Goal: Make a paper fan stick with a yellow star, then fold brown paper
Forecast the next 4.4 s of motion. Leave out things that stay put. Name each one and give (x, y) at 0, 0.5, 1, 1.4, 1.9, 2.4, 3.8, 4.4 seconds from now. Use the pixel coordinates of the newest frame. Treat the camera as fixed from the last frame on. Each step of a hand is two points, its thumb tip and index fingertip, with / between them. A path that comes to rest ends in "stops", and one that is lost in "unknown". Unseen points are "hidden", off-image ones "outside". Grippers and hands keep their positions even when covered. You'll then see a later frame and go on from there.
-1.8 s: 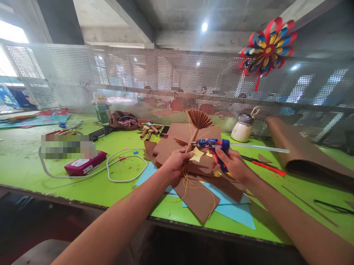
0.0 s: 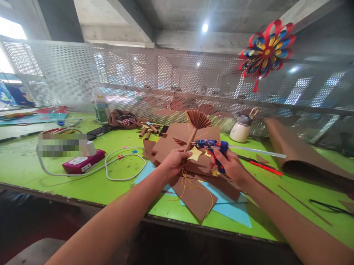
brown paper fan stick with yellow string: (191, 138) (192, 138) (192, 138) (191, 135) (184, 134) (187, 136) (186, 139) (189, 140)
blue hot glue gun: (215, 147) (214, 145) (212, 146) (227, 138) (248, 151) hidden (260, 166) (260, 166)
left hand: (194, 154)/(191, 152) (194, 155)/(192, 151) (194, 155)/(192, 152) (192, 154)/(190, 150) (188, 150)/(187, 146) (191, 152)/(188, 149) (190, 150)/(190, 150) (191, 151)/(191, 150)
right hand: (215, 151)/(212, 161) (215, 149)/(210, 157) (212, 151)/(208, 158) (226, 141)/(219, 147) (253, 155)/(252, 152) unknown

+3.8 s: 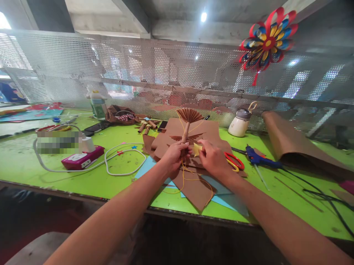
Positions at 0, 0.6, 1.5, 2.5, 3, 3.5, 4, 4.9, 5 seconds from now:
brown paper fan stick with yellow string: (185, 133) (188, 135) (187, 133) (192, 134) (195, 135) stops
yellow paper star: (196, 149) (192, 149) (193, 148) (188, 146) (193, 140) (194, 141) stops
left hand: (190, 145)/(189, 145) (190, 146)/(190, 144) (190, 147)/(187, 144) (195, 149)/(195, 149) (197, 150)/(195, 152) (197, 153)/(193, 152) (195, 143)/(195, 152) stops
right hand: (201, 150)/(197, 143) (195, 152)/(189, 145) (201, 145)/(201, 149) (193, 145)/(192, 144) (198, 139)/(198, 141) (198, 140)/(198, 143) stops

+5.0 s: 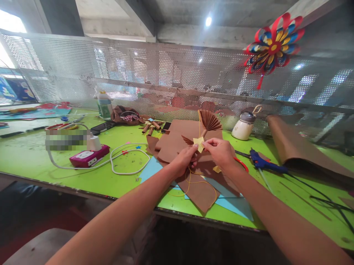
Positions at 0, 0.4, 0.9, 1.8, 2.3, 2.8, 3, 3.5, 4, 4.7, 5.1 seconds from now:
brown paper fan stick with yellow string: (201, 137) (201, 137) (201, 137) (201, 137) (203, 137) (203, 136) (202, 136) (201, 131) (202, 129) (197, 127) (199, 129)
yellow paper star: (199, 144) (199, 143) (199, 144) (199, 144) (199, 143) (199, 143) (198, 142) (198, 139) (198, 137) stops
left hand: (199, 145)/(199, 154) (199, 144)/(198, 154) (199, 145)/(197, 154) (197, 145)/(197, 154) (198, 145)/(196, 154) (197, 143)/(195, 153) (196, 142)/(197, 152) (195, 141)/(193, 153) (197, 141)/(195, 152) (194, 138)/(192, 147) (197, 139)/(193, 149)
right hand: (203, 142)/(204, 146) (203, 142)/(204, 147) (202, 143)/(203, 147) (203, 144)/(207, 144) (204, 146)/(206, 147) (205, 146)/(203, 144) (204, 148)/(198, 142) (201, 150)/(196, 143) (200, 152)/(196, 140) (215, 141)/(214, 136) (209, 144)/(204, 144)

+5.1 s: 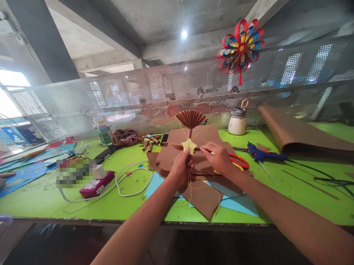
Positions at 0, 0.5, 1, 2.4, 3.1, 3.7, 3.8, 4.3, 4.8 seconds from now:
brown paper fan stick with yellow string: (190, 138) (183, 135) (203, 143) (212, 151) (213, 151) (218, 147) (218, 148) stops
yellow paper star: (189, 146) (184, 143) (202, 155) (212, 164) (212, 163) (216, 158) (217, 160) stops
left hand: (190, 148)/(189, 158) (184, 146)/(188, 153) (201, 160)/(204, 163) (208, 165)/(213, 166) (206, 168)/(213, 167) (208, 164)/(215, 170) (209, 165)/(216, 171) stops
right hand: (202, 149)/(199, 150) (198, 153)/(199, 156) (213, 140)/(204, 141) (216, 143)/(210, 144) (217, 142)/(212, 144) (223, 138)/(217, 140) (224, 139)/(217, 141) (220, 141)/(215, 143) (222, 142)/(215, 144)

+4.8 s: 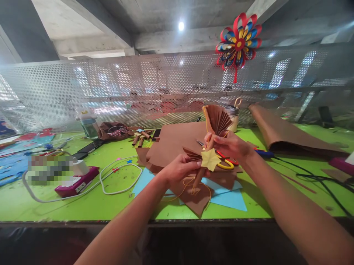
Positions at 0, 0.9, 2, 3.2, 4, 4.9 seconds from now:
brown paper fan stick with yellow string: (210, 146) (207, 146) (210, 144) (184, 128) (177, 138) (178, 141)
yellow paper star: (210, 159) (208, 158) (210, 154) (186, 138) (178, 143) (179, 146)
yellow paper scrap: (209, 165) (209, 165) (209, 165) (209, 165) (209, 170) (200, 146)
left hand: (203, 164)/(209, 166) (202, 162)/(208, 171) (204, 162)/(210, 166) (190, 149)/(191, 146) (179, 152)/(181, 152) (181, 154)/(181, 153)
right hand: (215, 138)/(208, 141) (210, 138)/(205, 141) (212, 135)/(208, 137) (206, 135)/(201, 140) (207, 165)/(201, 163) (210, 150)/(211, 153)

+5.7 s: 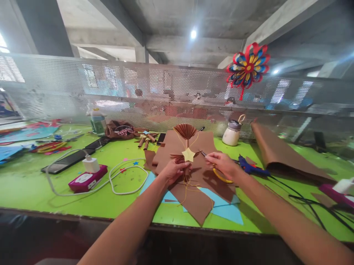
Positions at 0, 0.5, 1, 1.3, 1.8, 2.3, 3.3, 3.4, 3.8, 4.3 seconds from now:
brown paper fan stick with yellow string: (188, 148) (190, 147) (185, 143) (186, 144) (186, 144) (179, 145) (181, 144) (180, 143) (183, 144) (184, 143)
yellow paper star: (188, 155) (191, 155) (186, 150) (188, 150) (188, 150) (182, 149) (183, 149) stops
left hand: (190, 165)/(190, 161) (193, 163)/(193, 160) (189, 158)/(189, 154) (190, 158)/(190, 156) (189, 157)/(193, 159) (185, 156)/(187, 157) (186, 156)/(190, 158) stops
right hand: (206, 159)/(207, 161) (200, 151)/(199, 152) (198, 158)/(194, 163) (188, 164)/(187, 167) (190, 165)/(188, 168) (188, 169)/(188, 174) (190, 169)/(189, 169) (190, 168)/(189, 170) (188, 170)/(189, 174) (188, 170)/(189, 175)

